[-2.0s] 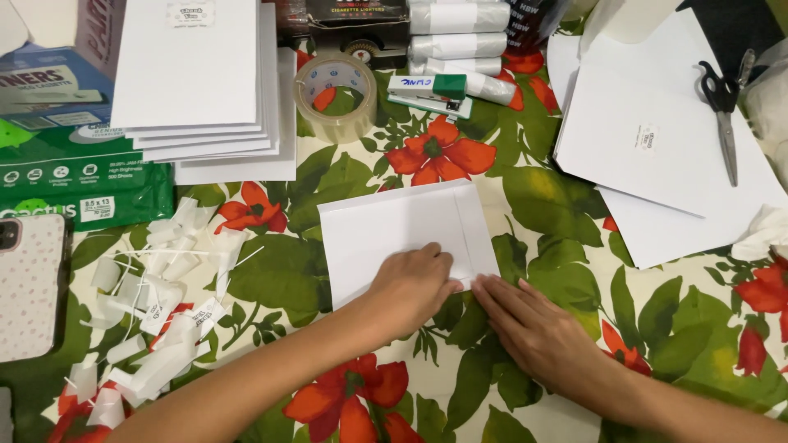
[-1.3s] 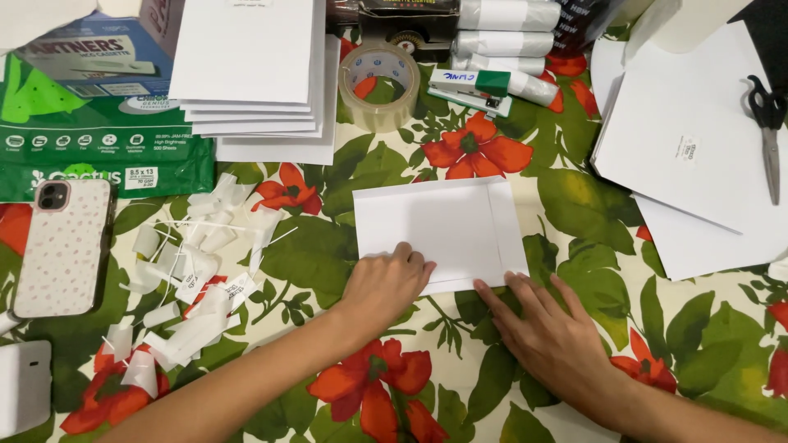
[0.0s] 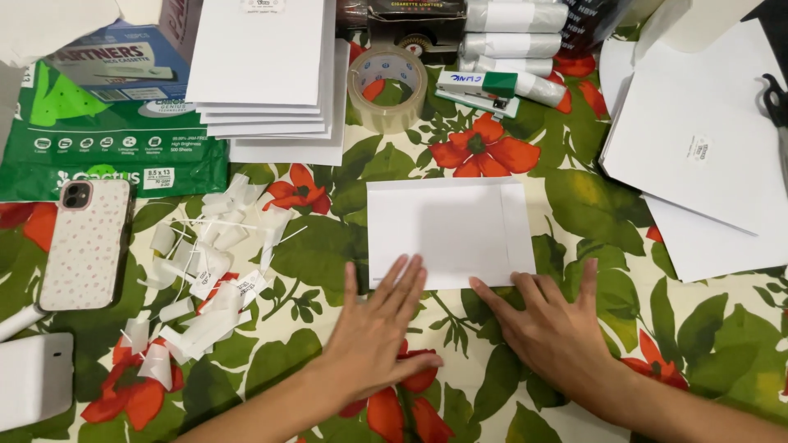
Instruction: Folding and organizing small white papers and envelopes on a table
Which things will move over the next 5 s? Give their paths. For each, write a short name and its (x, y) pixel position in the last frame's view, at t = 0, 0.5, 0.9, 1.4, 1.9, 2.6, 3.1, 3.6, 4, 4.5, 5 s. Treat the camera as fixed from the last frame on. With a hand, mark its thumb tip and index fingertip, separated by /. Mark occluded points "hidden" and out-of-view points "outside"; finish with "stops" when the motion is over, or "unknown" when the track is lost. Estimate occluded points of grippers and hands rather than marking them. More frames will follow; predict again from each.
white paper envelope with sticker: (449, 234) (451, 233) (450, 233) (457, 236) (397, 114) outside (273, 14) (269, 22) (273, 31) stops
left hand: (448, 362)/(428, 270) (422, 359)/(403, 269) (422, 360)/(404, 269) (391, 316)/(374, 240) (368, 231)/(340, 153) outside (215, 19)/(205, 18) (196, 21)/(176, 13) (277, 181)/(280, 168) (278, 180)/(277, 138) (276, 169)/(271, 120)
right hand: (506, 315)/(474, 280) (450, 336)/(440, 279) (542, 325)/(530, 278) (484, 293)/(470, 289) (524, 144)/(508, 112) (302, 6)/outside (304, 32)/outside (313, 27)/outside (442, 181)/(431, 149) (538, 231)/(519, 204) (547, 248)/(527, 221)

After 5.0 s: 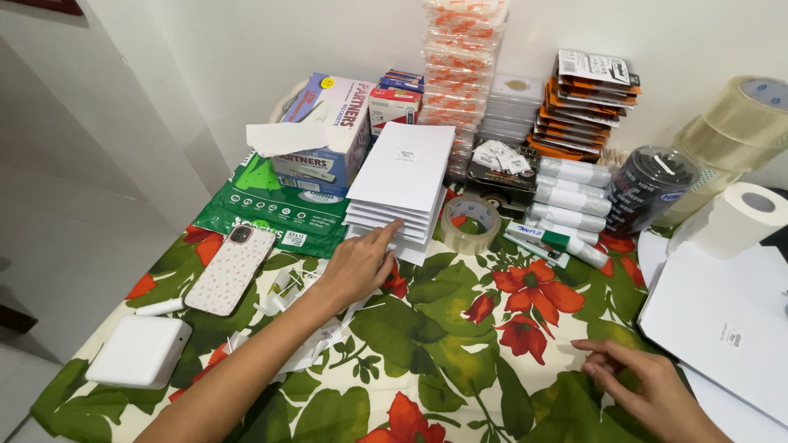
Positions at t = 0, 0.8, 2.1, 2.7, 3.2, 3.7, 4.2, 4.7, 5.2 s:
white paper envelope with sticker: (724, 322) (724, 322) (539, 375) (539, 352) (543, 334) (542, 323) stops
left hand: (391, 251)/(400, 220) (391, 268)/(399, 260) (475, 426)/(489, 373) (490, 409)/(493, 363) (469, 426)/(487, 381) (462, 415)/(480, 384) (466, 420)/(488, 388) (467, 428)/(490, 384) (471, 432)/(491, 382)
right hand: (588, 371)/(572, 345) (601, 362)/(605, 311) (510, 308)/(501, 301) (510, 401)/(500, 388) (502, 394)/(503, 387) (499, 389)/(498, 386) (501, 388)/(507, 387) (496, 386)/(521, 382) (514, 377)/(536, 382)

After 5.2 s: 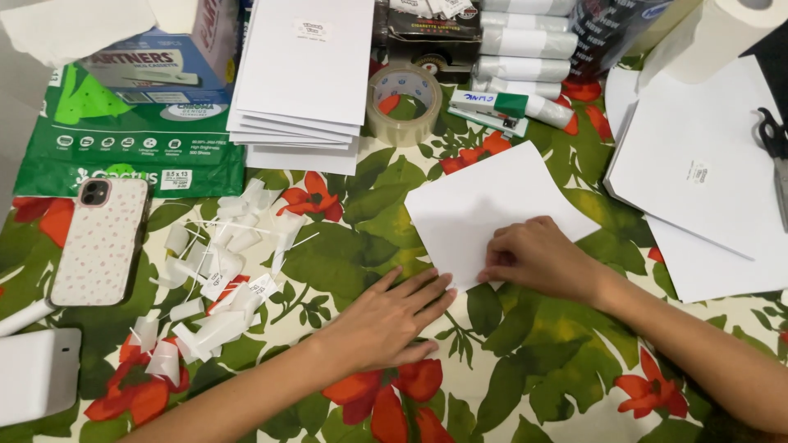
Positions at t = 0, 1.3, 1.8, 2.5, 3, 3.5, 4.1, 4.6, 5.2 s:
white paper envelope with sticker: (496, 212) (489, 213) (496, 214) (464, 237) (467, 257) (467, 264) stops
left hand: (439, 348)/(453, 292) (453, 351)/(466, 287) (453, 351)/(468, 290) (484, 402)/(530, 348) (437, 347)/(465, 302) (486, 315)/(503, 307) (501, 315)/(493, 320) (503, 311)/(500, 306) (497, 307)/(485, 307)
right hand: (476, 278)/(501, 278) (541, 247)/(549, 226) (530, 324)/(534, 247) (522, 304)/(505, 266) (523, 283)/(512, 256) (528, 313)/(529, 294) (543, 320)/(533, 313) (536, 319)/(534, 301) (535, 315)/(538, 300)

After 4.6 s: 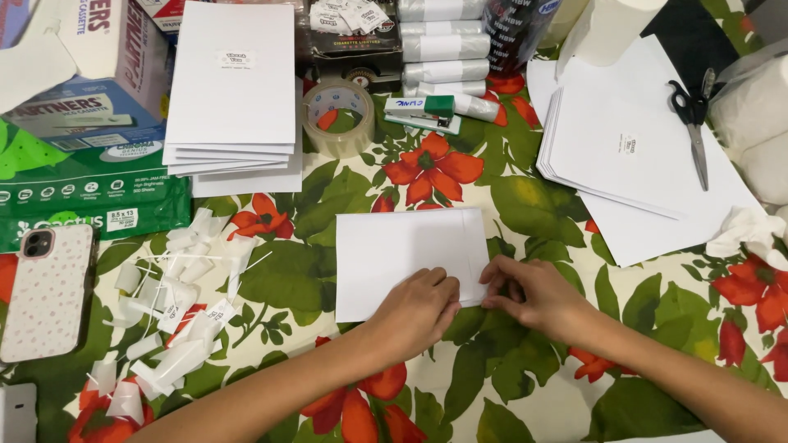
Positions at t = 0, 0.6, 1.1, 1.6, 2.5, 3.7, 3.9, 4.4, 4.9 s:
white paper envelope with sticker: (411, 262) (412, 262) (410, 260) (411, 259) (412, 258) (415, 260) (415, 259) (417, 261) (377, 244)
left hand: (454, 303)/(451, 299) (449, 300)/(440, 302) (456, 297)/(440, 301) (423, 299)/(397, 299) (392, 287)/(361, 282) (409, 382)/(381, 303) (408, 381)/(380, 301) (408, 376)/(373, 294) (233, 322)/(157, 250)
right hand: (487, 306)/(483, 289) (486, 303)/(487, 288) (479, 353)/(465, 308) (455, 355)/(446, 306) (446, 356)/(441, 301) (388, 378)/(375, 304) (427, 364)/(413, 297) (471, 333)/(458, 290) (488, 261)/(470, 253)

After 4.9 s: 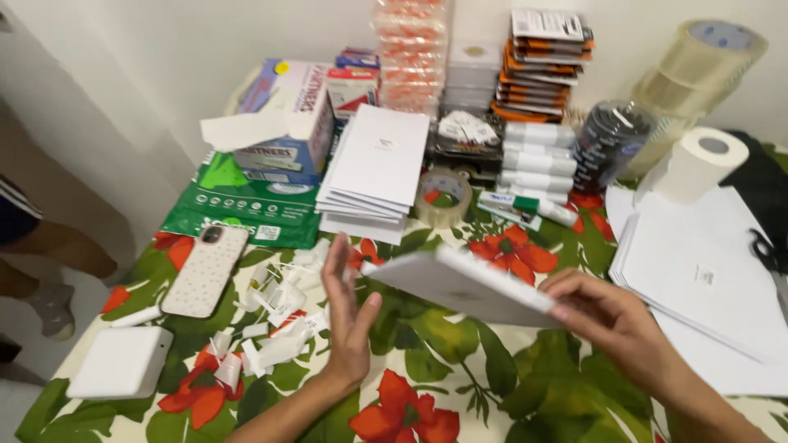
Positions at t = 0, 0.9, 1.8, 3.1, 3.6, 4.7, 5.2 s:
white paper envelope with sticker: (465, 285) (389, 144) (369, 147) stops
white paper envelope with sticker: (702, 263) (702, 263) (702, 263) (715, 269) (738, 287) (510, 287) (506, 287)
left hand: (375, 294)/(337, 239) (353, 155)/(350, 146) (349, 153)/(325, 148) (611, 308)/(642, 275) (635, 294)/(672, 271) (449, 297)/(429, 238) (429, 366)/(462, 345)
right hand: (558, 315)/(544, 305) (410, 160)/(412, 158) (368, 162)/(399, 147) (668, 323)/(662, 301) (706, 300)/(699, 288) (481, 345)/(467, 339) (478, 353)/(474, 346)

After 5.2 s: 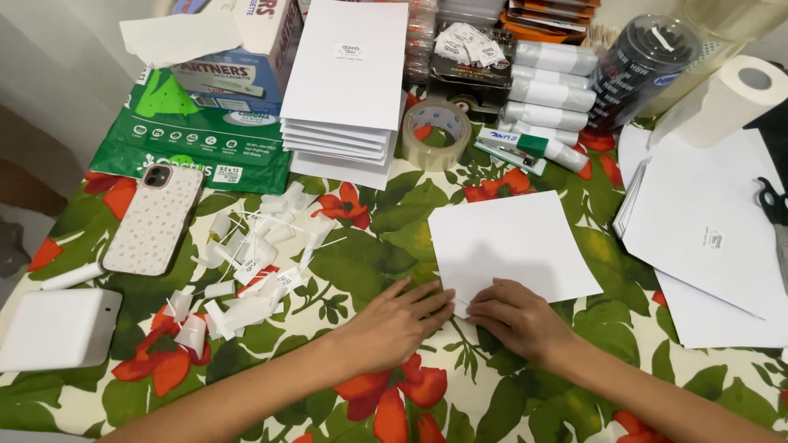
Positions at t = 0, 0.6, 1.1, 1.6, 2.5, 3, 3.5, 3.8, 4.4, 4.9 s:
white paper envelope with sticker: (511, 251) (509, 242) (506, 236) (509, 232) (513, 233) (514, 230) (528, 225) (528, 225) (519, 229) (513, 240)
left hand: (418, 330)/(454, 309) (413, 341)/(453, 310) (412, 335)/(456, 307) (422, 336)/(455, 307) (465, 367)/(476, 299) (468, 351)/(477, 299) (483, 347)/(493, 293) (481, 344)/(495, 293) (477, 343)/(492, 295) (471, 374)/(474, 308)
right hand: (472, 319)/(468, 312) (465, 299)/(475, 297) (470, 307)/(476, 309) (467, 303)/(483, 304) (485, 299)/(507, 294) (511, 288)/(547, 278) (496, 332)/(494, 271) (511, 363)/(502, 290) (564, 327)/(559, 260) (555, 314)/(563, 254)

